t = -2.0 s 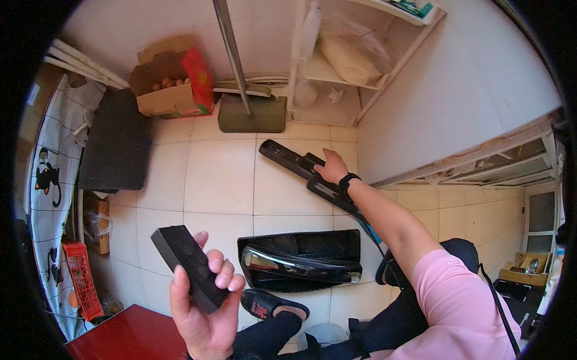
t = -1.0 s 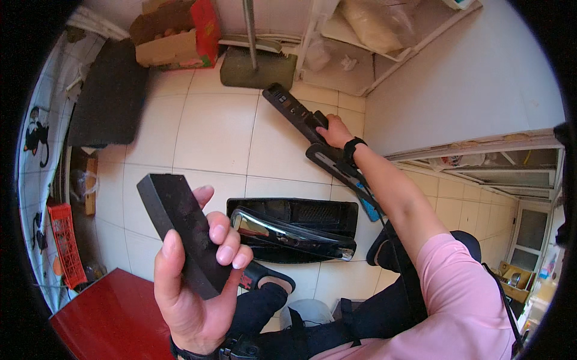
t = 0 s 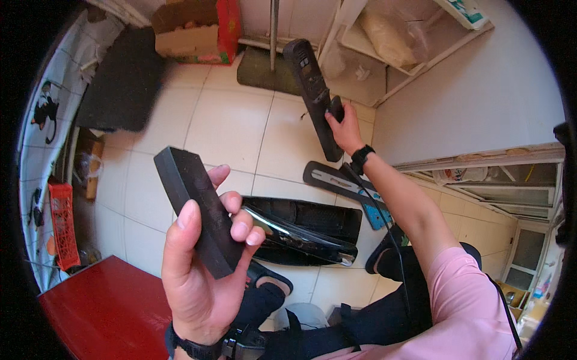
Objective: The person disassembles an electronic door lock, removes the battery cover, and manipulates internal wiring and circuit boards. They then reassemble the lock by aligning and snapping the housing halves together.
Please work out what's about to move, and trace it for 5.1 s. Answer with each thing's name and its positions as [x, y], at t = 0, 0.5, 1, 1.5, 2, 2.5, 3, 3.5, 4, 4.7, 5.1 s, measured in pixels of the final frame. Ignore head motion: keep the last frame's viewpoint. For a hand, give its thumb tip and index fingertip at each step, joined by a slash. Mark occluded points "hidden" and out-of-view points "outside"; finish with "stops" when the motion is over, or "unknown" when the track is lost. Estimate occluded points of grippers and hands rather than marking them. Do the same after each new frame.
black electronic door lock panel: [317, 101] [306, 193] [381, 260] [408, 258] [406, 253] [410, 252] [419, 251] [408, 263] [393, 279] [381, 274] [359, 244]
black rectangular battery pack: [198, 210] [188, 210] [295, 313] [318, 308] [361, 326] [364, 271] [344, 258] [322, 277] [334, 328] [339, 337] [334, 312]
left hand: [177, 200]/[217, 169] [204, 224]/[163, 158] [275, 331]/[255, 305] [297, 330]/[280, 311] [338, 351]/[324, 358] [345, 300]/[352, 303] [322, 285]/[335, 281] [328, 284]/[318, 238] [339, 330]/[319, 306] [359, 331]/[346, 282] [343, 304]/[338, 265]
right hand: [326, 114]/[336, 107] [333, 208]/[341, 182] [399, 265]/[410, 246] [419, 264]/[434, 248] [425, 258]/[437, 240] [421, 262]/[436, 243] [417, 267]/[436, 248] [413, 278]/[427, 262] [410, 273]/[410, 269] [404, 253]/[406, 244] [418, 241]/[413, 211]

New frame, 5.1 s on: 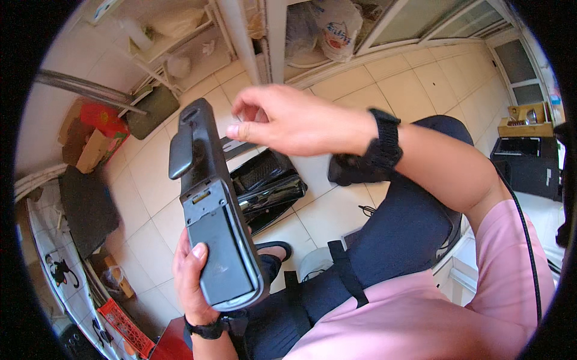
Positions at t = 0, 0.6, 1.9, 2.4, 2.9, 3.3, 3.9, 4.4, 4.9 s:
black electronic door lock panel: [207, 189] [156, 173] [169, 163] [201, 150] [186, 139] [206, 133] [154, 140] [167, 132] [164, 136]
black rectangular battery pack: [221, 256] [227, 234] [241, 235] [260, 225] hidden hidden hidden hidden hidden
lock cable with white connector: hidden hidden hidden [165, 165] [138, 166] [147, 149] [137, 136] [148, 245] [198, 181]
left hand: [199, 246]/[206, 215] [215, 234]/[187, 205] [231, 233]/[197, 207] [266, 227]/[223, 202] [192, 230]/[212, 189] [287, 262]/[310, 206] [255, 241]/[236, 206] [264, 239]/[233, 211] [251, 232]/[228, 206]
right hand: [231, 149]/[237, 123] [233, 242]/[219, 182] [191, 152]/[203, 101] [194, 169]/[197, 155] [200, 145]/[191, 157] [253, 92]/[180, 159] [207, 95]/[199, 111] [122, 231]/[143, 241] [186, 183]/[184, 170]

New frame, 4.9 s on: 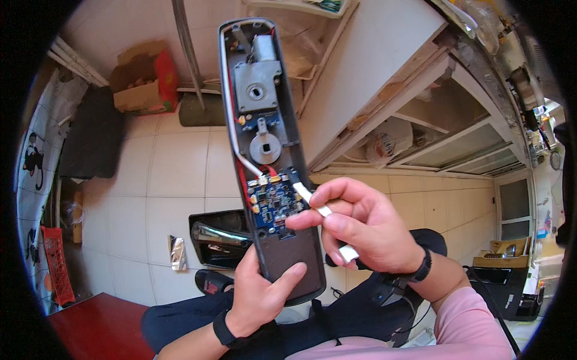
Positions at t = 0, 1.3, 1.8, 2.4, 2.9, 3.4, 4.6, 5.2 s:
black electronic door lock panel: [269, 157] [290, 169] [302, 168] [298, 181] [291, 211] [294, 208] [290, 216] [301, 200]
lock cable with white connector: [326, 216] [319, 214] [335, 214] [315, 211] [304, 218] [306, 224] [315, 206] [309, 245]
left hand: [303, 265]/[286, 239] [310, 282]/[293, 254] [313, 282]/[293, 259] [312, 280]/[297, 257] [312, 277]/[308, 263] [310, 279]/[303, 261] [305, 276]/[304, 265] [308, 287]/[297, 264]
right hand: [328, 214]/[308, 201] [305, 251]/[305, 238] [307, 250]/[311, 237] [301, 237]/[298, 219] [298, 229]/[296, 211] [300, 236]/[296, 221] [308, 204]/[311, 207] [322, 247]/[319, 240]

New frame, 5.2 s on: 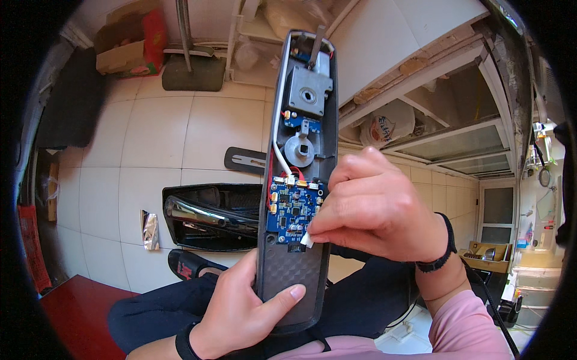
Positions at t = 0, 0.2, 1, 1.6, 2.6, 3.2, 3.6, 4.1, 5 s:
black electronic door lock panel: [298, 175] [301, 159] [300, 147] [292, 148] [263, 119] [260, 110] [255, 110] [289, 119] [272, 148]
lock cable with white connector: [311, 236] [315, 239] [299, 243] [294, 253] [301, 269] [361, 252] [324, 248] [333, 232] [318, 227]
left hand: [304, 286]/[288, 255] [303, 287]/[284, 255] [298, 285]/[278, 255] [293, 288]/[274, 260] [287, 287]/[270, 253] [290, 285]/[279, 254] [294, 285]/[275, 246] [301, 283]/[277, 220] [289, 302]/[287, 236]
right hand: [326, 239]/[325, 230] [338, 245]/[331, 234] [329, 257]/[313, 243] [325, 265]/[315, 251] [332, 269]/[321, 263] [335, 280]/[349, 269] [311, 274]/[313, 253] [321, 261]/[322, 234] [307, 246]/[300, 232]

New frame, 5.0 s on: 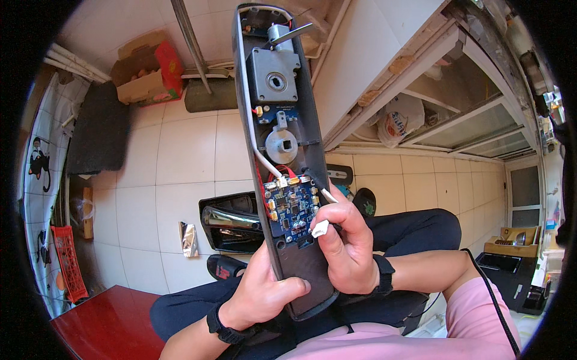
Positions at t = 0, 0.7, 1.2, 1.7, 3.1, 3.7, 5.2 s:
black electronic door lock panel: [284, 157] [287, 187] [293, 195] [299, 207] [298, 203] [305, 191] [311, 172]
lock cable with white connector: [325, 216] [312, 231] [303, 247] [300, 253] [340, 184] [311, 236] [310, 249]
left hand: [308, 282]/[306, 228] [297, 293]/[303, 238] [300, 289]/[301, 233] [296, 294]/[305, 239] [301, 283]/[320, 236] [291, 290]/[310, 236] [301, 295]/[305, 232]
right hand: [316, 231]/[311, 222] [319, 238]/[307, 224] [312, 251]/[314, 244] [308, 254]/[312, 245] [342, 179]/[328, 185] [317, 237]/[321, 229] [335, 254]/[324, 241]

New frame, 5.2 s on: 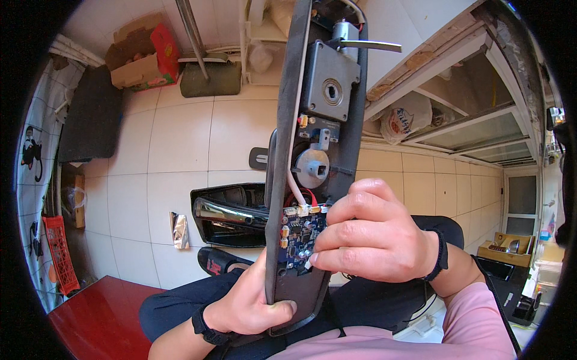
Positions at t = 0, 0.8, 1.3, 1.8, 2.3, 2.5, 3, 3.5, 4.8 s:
black electronic door lock panel: [313, 171] [314, 175] [296, 160] [306, 165] [296, 166] [293, 170] [298, 172] [289, 174] [302, 176]
lock cable with white connector: [309, 262] [307, 261] [384, 205] [402, 175] [410, 179] [406, 184] [409, 187] [352, 271] [304, 262]
left hand: [296, 306]/[303, 237] [297, 303]/[304, 238] [300, 314]/[317, 250] [304, 320]/[322, 257] [297, 321]/[320, 258] [294, 317]/[318, 256] [294, 320]/[318, 255] [286, 310]/[308, 255] [293, 303]/[304, 245]
right hand: [336, 268]/[326, 256] [331, 270]/[323, 259] [396, 222]/[382, 196] [423, 159]/[398, 151] [421, 195]/[405, 163] [423, 189]/[402, 171] [442, 193]/[395, 169] [357, 287]/[343, 265] [329, 263]/[314, 253]

